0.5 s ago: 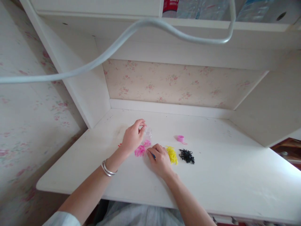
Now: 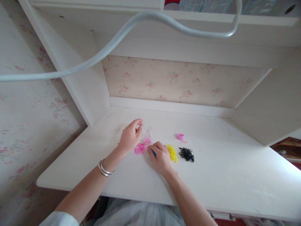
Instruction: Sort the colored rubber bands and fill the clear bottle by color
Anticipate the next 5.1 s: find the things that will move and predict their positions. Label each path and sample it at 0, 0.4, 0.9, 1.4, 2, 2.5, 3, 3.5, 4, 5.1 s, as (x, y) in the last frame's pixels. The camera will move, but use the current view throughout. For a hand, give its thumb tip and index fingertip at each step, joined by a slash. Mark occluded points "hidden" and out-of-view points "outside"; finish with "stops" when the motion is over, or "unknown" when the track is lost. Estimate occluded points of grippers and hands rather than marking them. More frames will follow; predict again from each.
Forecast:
left hand: (141, 127)/(142, 121) (138, 144)/(140, 144) (140, 147)/(140, 150) (138, 144)/(140, 146) (138, 144)/(141, 141) (138, 141)/(140, 142) (143, 122)/(146, 123) (144, 122)/(148, 124) (132, 151)/(135, 152) (136, 145)/(140, 145)
right hand: (150, 149)/(147, 149) (157, 138)/(154, 139) (152, 125)/(151, 126) (153, 132)/(151, 133) (146, 156)/(145, 156) (146, 153)/(145, 155) (151, 147)/(148, 147) (153, 146)/(150, 145) (154, 126)/(152, 129) (145, 150)/(142, 152)

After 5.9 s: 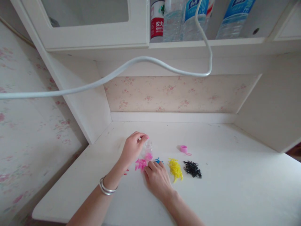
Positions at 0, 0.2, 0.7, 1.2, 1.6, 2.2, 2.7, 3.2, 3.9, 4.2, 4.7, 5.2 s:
pink rubber band: hidden hidden hidden (150, 159) (153, 151) (146, 144) hidden hidden hidden hidden hidden hidden
left hand: (147, 136)/(147, 138) (148, 136)/(149, 138) (147, 137)/(149, 139) (137, 158)/(140, 156) (132, 164)/(133, 168) (134, 164)/(135, 168) (132, 158)/(136, 156) (134, 155)/(137, 155) (135, 157)/(139, 156) (136, 158)/(140, 156) (137, 158)/(139, 155) (140, 142)/(142, 140)
right hand: (147, 171)/(147, 174) (146, 171)/(148, 174) (149, 169)/(147, 171) (153, 160)/(151, 162) (158, 151)/(156, 153) (150, 141)/(149, 144) (150, 153)/(148, 154) (146, 171)/(147, 173) (147, 168)/(146, 169) (147, 168)/(145, 169) (146, 167)/(145, 169) (150, 164)/(147, 163)

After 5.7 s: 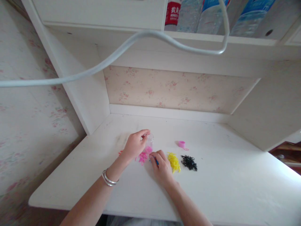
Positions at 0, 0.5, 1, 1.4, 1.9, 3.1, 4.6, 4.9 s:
pink rubber band: (150, 156) (155, 135) (150, 137) hidden hidden hidden hidden hidden
left hand: (148, 135)/(151, 131) (134, 160)/(135, 160) (129, 160)/(133, 160) (134, 150)/(136, 153) (145, 130)/(147, 133) (145, 152)/(147, 152) (146, 156)/(147, 157) (144, 155)/(145, 159)
right hand: (152, 157)/(149, 156) (159, 136)/(157, 138) (153, 133)/(151, 135) (146, 161)/(144, 163) (147, 162)/(146, 165) (152, 155)/(149, 156) (154, 154)/(151, 155) (159, 149)/(156, 150)

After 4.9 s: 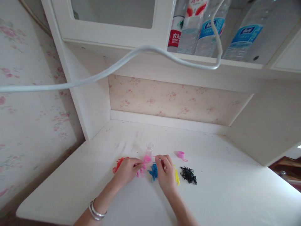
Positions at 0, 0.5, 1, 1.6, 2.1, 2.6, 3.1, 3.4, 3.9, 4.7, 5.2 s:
left hand: (143, 164)/(144, 168) (141, 162)/(145, 160) (143, 149)/(143, 151) (150, 139)/(151, 139) (152, 141)/(152, 141) (150, 143)/(151, 142) (139, 171)/(139, 171) (138, 174)/(137, 175) (135, 169)/(137, 171) (136, 163)/(138, 164) (136, 163)/(137, 165)
right hand: (158, 158)/(155, 159) (155, 145)/(152, 144) (147, 175)/(146, 175) (147, 176)/(146, 179) (149, 173)/(147, 175) (151, 171)/(148, 173) (157, 152)/(154, 153) (157, 144)/(154, 145) (157, 155)/(154, 156) (142, 173)/(142, 176) (142, 174)/(143, 178)

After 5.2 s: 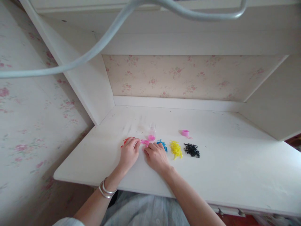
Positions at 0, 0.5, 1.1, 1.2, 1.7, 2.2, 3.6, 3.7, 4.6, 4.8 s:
left hand: (139, 142)/(141, 143) (149, 123)/(151, 123) (151, 124)/(153, 123) (149, 124)/(151, 123) (142, 146)/(142, 149) (142, 144)/(141, 148) (150, 122)/(151, 124) (150, 122)/(151, 123) (147, 145)/(147, 147) (147, 145)/(147, 147)
right hand: (146, 151)/(147, 154) (148, 149)/(148, 151) (155, 140)/(153, 141) (156, 140)/(154, 140) (158, 124)/(156, 125) (157, 132)/(155, 133) (152, 139)/(149, 140) (154, 138)/(151, 138) (156, 125)/(154, 124) (159, 127)/(156, 126)

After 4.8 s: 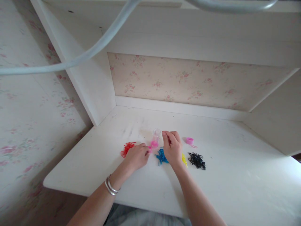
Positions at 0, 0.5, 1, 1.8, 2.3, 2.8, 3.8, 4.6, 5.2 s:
small bunch of pink rubber bands: hidden hidden hidden (151, 149) (162, 138) (161, 129) (158, 131) hidden hidden
left hand: (150, 152)/(150, 155) (147, 146)/(148, 148) (145, 139)/(146, 143) (154, 126)/(156, 127) (147, 128)/(149, 132) (146, 147)/(144, 149) (144, 150)/(144, 150) (144, 148)/(145, 150) (145, 145)/(148, 145)
right hand: (165, 135)/(162, 133) (157, 146)/(154, 147) (152, 155)/(153, 158) (154, 153)/(151, 153) (165, 141)/(162, 140) (164, 132)/(160, 131) (163, 129)/(160, 130) (163, 133)/(160, 134) (153, 155)/(152, 156)

